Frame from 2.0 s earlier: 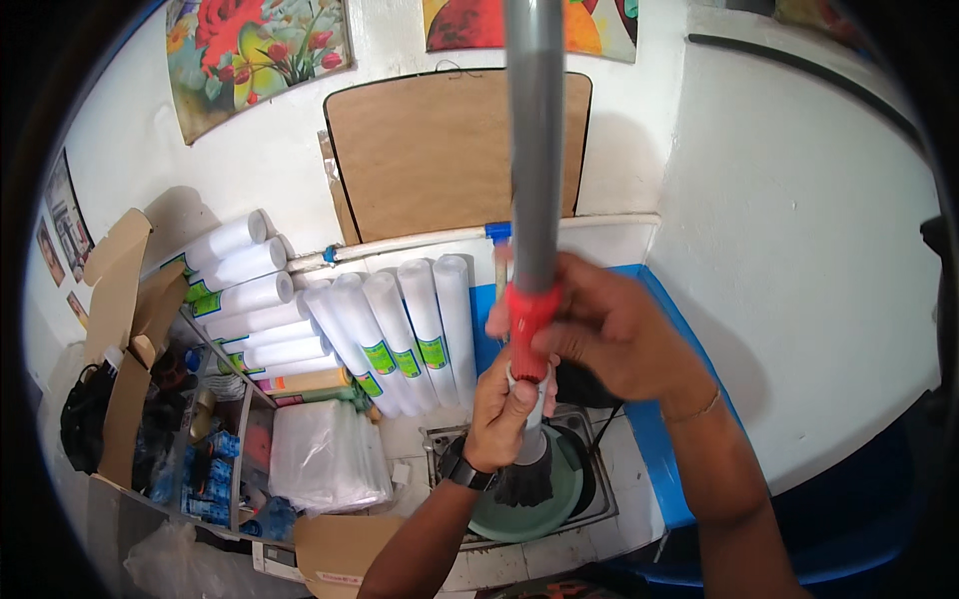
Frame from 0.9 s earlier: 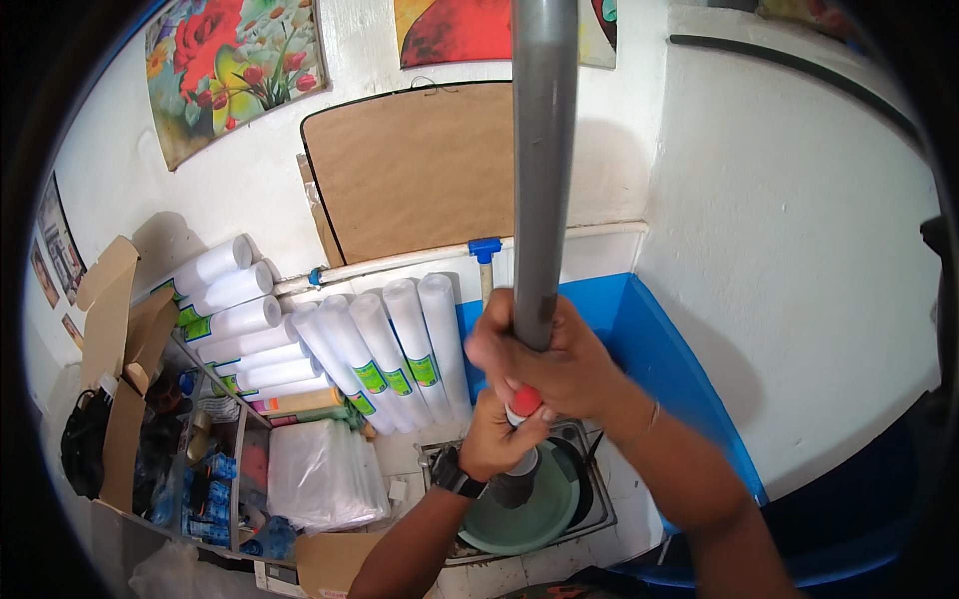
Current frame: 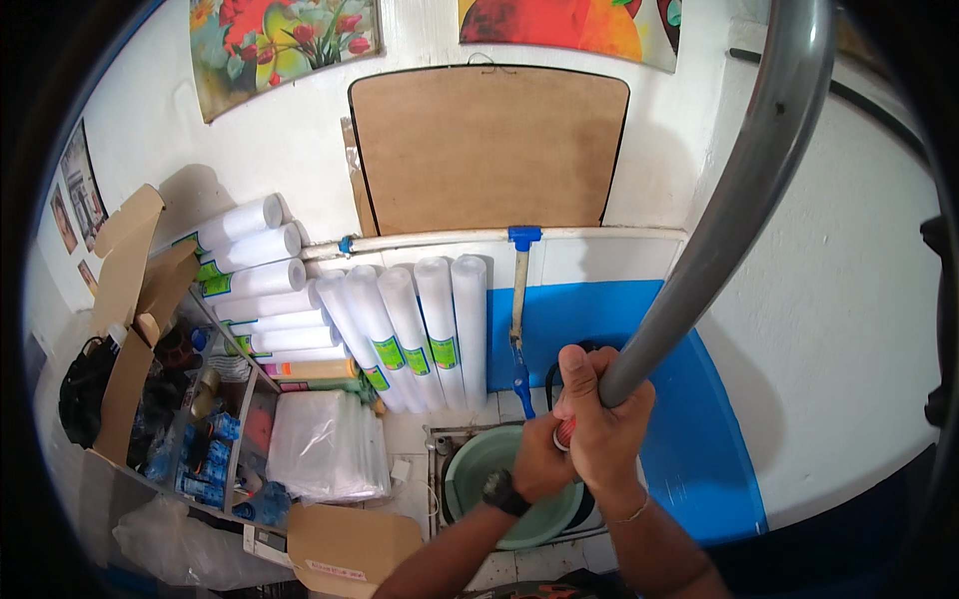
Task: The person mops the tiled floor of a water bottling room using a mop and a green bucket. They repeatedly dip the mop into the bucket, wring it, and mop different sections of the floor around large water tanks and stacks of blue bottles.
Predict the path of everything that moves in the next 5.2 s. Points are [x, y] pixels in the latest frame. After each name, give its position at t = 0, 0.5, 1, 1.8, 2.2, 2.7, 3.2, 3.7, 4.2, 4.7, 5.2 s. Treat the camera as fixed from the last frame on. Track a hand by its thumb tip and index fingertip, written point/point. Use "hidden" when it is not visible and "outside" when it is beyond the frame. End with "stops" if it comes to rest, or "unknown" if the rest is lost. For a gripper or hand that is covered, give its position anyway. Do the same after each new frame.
grey mop with red grip: [620, 383] [666, 362] [658, 378] [639, 359] [717, 377] [588, 395] [603, 376] [580, 396] [581, 454] hidden outside
left hand: [598, 445]/[592, 417] [612, 457]/[617, 430] [608, 455]/[603, 447] [596, 432]/[590, 421] [617, 470]/[619, 460] [572, 443]/[564, 435] [578, 435]/[565, 423] [563, 443]/[543, 436] [568, 492]/[536, 467] outside outside
right hand: [559, 356]/[567, 393] [596, 367]/[616, 403] [600, 425]/[611, 418] [553, 382]/[585, 396] [608, 459]/[653, 439] [524, 400]/[554, 427] [538, 392]/[567, 427] [507, 441]/[552, 465] [490, 509]/[534, 521] unknown

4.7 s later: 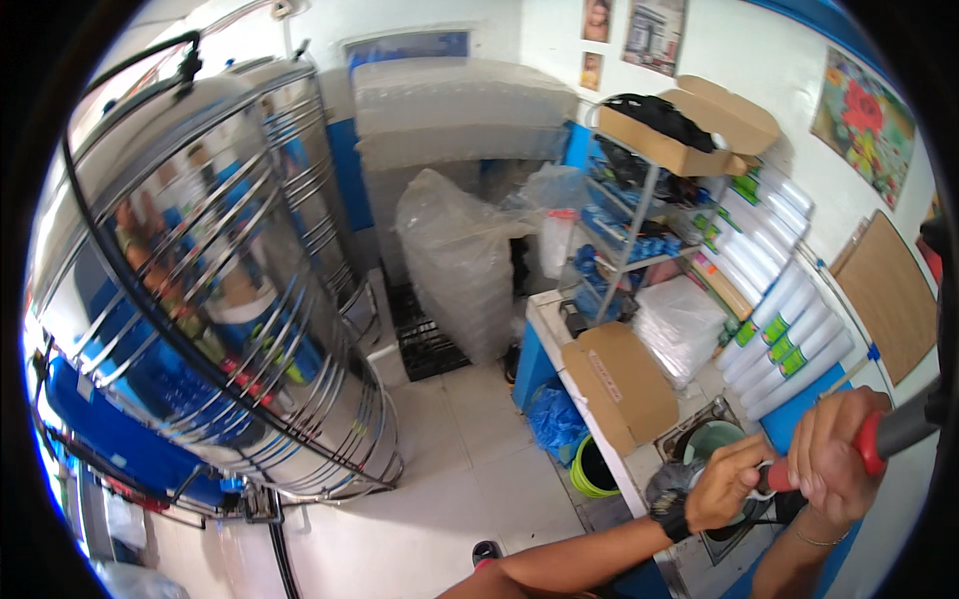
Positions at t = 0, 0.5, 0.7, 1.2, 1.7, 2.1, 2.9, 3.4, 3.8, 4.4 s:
grey mop with red grip: [890, 434] [537, 535] [460, 552] [442, 552] [416, 557] [449, 536] [292, 540] [413, 518] [531, 503] [357, 534]
left hand: [751, 478]/[760, 466] [521, 540]/[510, 517] [475, 544]/[471, 533] [521, 542]/[514, 536] [566, 546]/[547, 551] [523, 525]/[518, 519] [345, 540]/[329, 531] [500, 518]/[492, 500] [610, 519]/[615, 509] [422, 525]/[418, 518]
right hand: [822, 450]/[835, 459] [488, 547]/[499, 542] outside/[494, 584] [547, 548]/[557, 549] [771, 564]/[753, 565] [551, 532]/[562, 536] [323, 551]/[328, 551] [523, 496]/[526, 508] [664, 498]/[666, 510] [428, 520]/[429, 522]

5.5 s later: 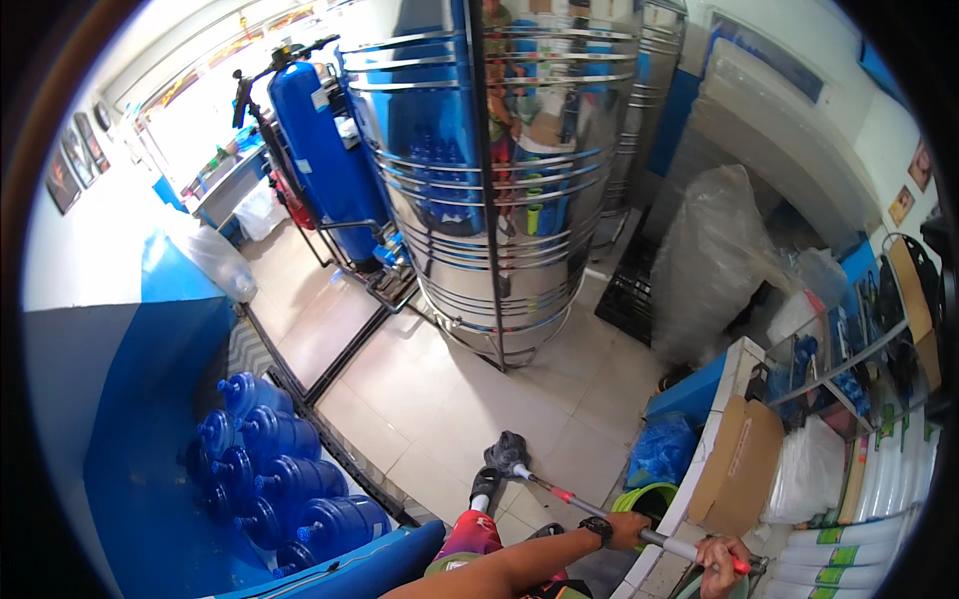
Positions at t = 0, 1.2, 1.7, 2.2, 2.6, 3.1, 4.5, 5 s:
grey mop with red grip: [583, 505] [379, 438] [495, 492] [470, 505] [345, 463] [347, 456] [408, 488] [519, 498]
left hand: [637, 541]/[639, 532] [433, 460]/[426, 458] [547, 510]/[551, 500] [517, 521]/[521, 511] [404, 507]/[392, 504] [456, 555]/[432, 544] [449, 520]/[428, 500] [536, 524]/[534, 511]
right hand: [718, 548]/[713, 558] [443, 479]/[446, 481] [600, 541]/[603, 540] [572, 548]/[576, 550] [405, 495]/[406, 495] [411, 501]/[418, 499] [482, 538]/[483, 536] [609, 559]/[615, 560]

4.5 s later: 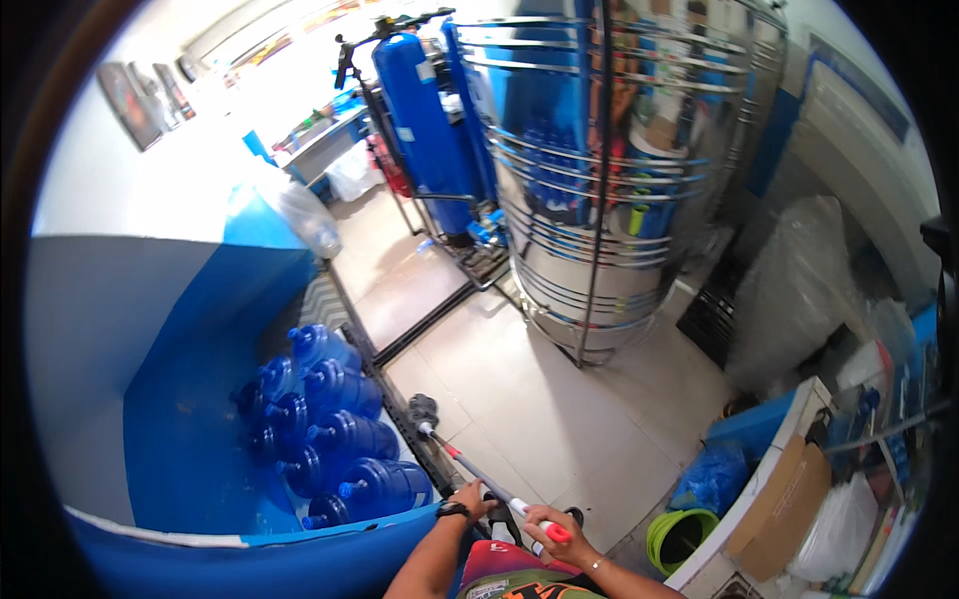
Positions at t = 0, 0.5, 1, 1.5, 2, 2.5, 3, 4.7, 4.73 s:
grey mop with red grip: [468, 464] [576, 495] [688, 520] [688, 442] [657, 511] outside [549, 586] [584, 536] [592, 535]
left hand: [497, 503]/[481, 480] [581, 524]/[582, 511] [652, 559]/[661, 551] [647, 482]/[655, 478] [598, 541]/[604, 535] outside/[516, 598] [510, 579]/[517, 585] [520, 567]/[531, 571] [527, 567]/[537, 571]
right hand: [531, 527]/[533, 526] [650, 573]/[655, 575] outside [652, 534]/[650, 537] outside outside outside outside outside

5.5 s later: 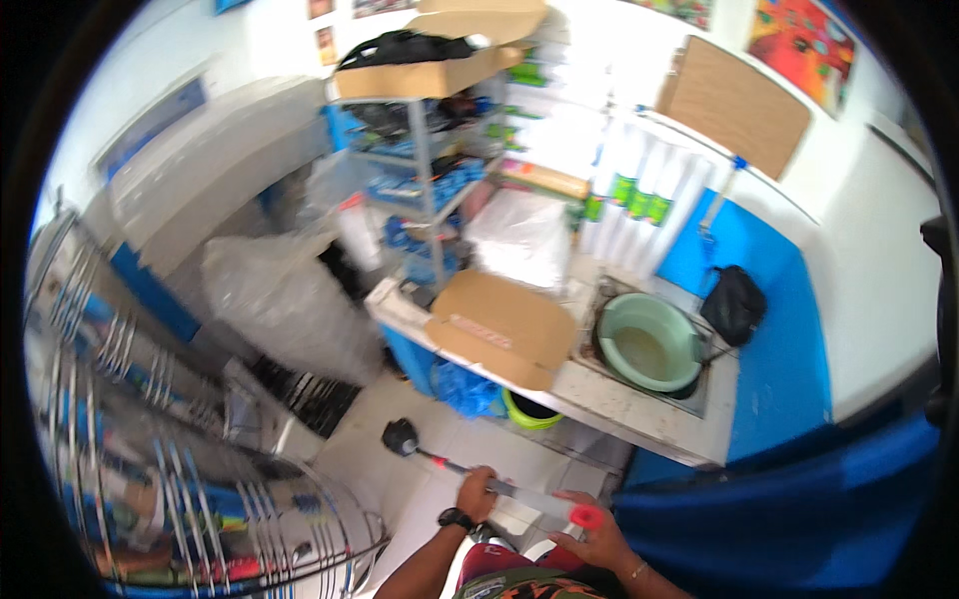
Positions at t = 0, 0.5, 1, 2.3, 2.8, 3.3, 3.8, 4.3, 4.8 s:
grey mop with red grip: [457, 469] [357, 385] [572, 203] [806, 152] [757, 183] [752, 194] [763, 205] [753, 197] [782, 200]
left hand: [502, 483]/[492, 479] [270, 288]/[283, 281] [602, 47]/[486, 0] [755, 223]/[745, 226] [733, 187]/[746, 214] [751, 223]/[742, 213] [759, 244]/[753, 228] [760, 215]/[761, 223] [767, 245]/[766, 236]
right hand: [553, 530]/[561, 498] [520, 500]/[519, 473] [590, 337]/[599, 303] [791, 151]/[794, 138] [756, 180]/[756, 169] [755, 197]/[746, 183] [770, 188]/[774, 183] [811, 152]/[783, 133] [767, 166]/[770, 184]

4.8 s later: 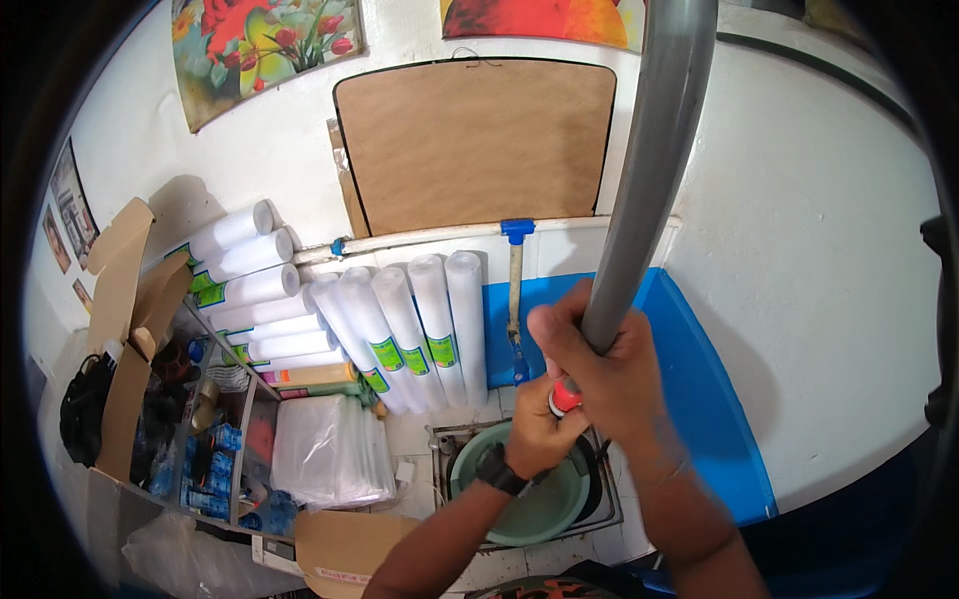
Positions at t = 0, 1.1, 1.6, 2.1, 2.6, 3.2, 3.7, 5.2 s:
grey mop with red grip: [601, 329] [649, 333] [697, 383] [677, 365] [688, 397] [636, 391] [666, 394] [561, 423]
left hand: [599, 404]/[593, 386] [620, 404]/[608, 388] [648, 459]/[659, 431] [631, 436]/[632, 413] [635, 459]/[630, 457] [607, 430]/[594, 419] [626, 466]/[626, 457] [595, 469]/[569, 418]
right hand: [533, 324]/[558, 345] [586, 310]/[596, 362] [654, 468]/[682, 436] [612, 376]/[627, 390] [613, 449]/[649, 443] [572, 391]/[594, 410] [603, 470]/[632, 444] [501, 441]/[524, 450]

